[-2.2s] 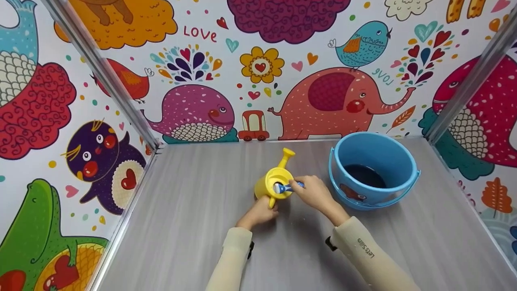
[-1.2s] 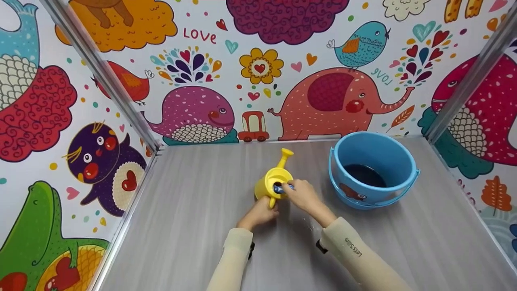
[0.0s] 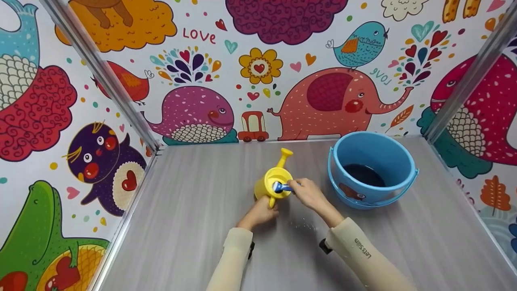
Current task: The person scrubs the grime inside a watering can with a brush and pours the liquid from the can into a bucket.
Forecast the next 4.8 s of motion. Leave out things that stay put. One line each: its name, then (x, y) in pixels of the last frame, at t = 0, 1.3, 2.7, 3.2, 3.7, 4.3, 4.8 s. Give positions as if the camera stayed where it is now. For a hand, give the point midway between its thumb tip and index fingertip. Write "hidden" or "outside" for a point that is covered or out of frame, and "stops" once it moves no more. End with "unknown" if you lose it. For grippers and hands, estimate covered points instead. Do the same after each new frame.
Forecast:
right hand: (290, 192) (291, 196) (279, 195) (279, 199) (280, 194) stops

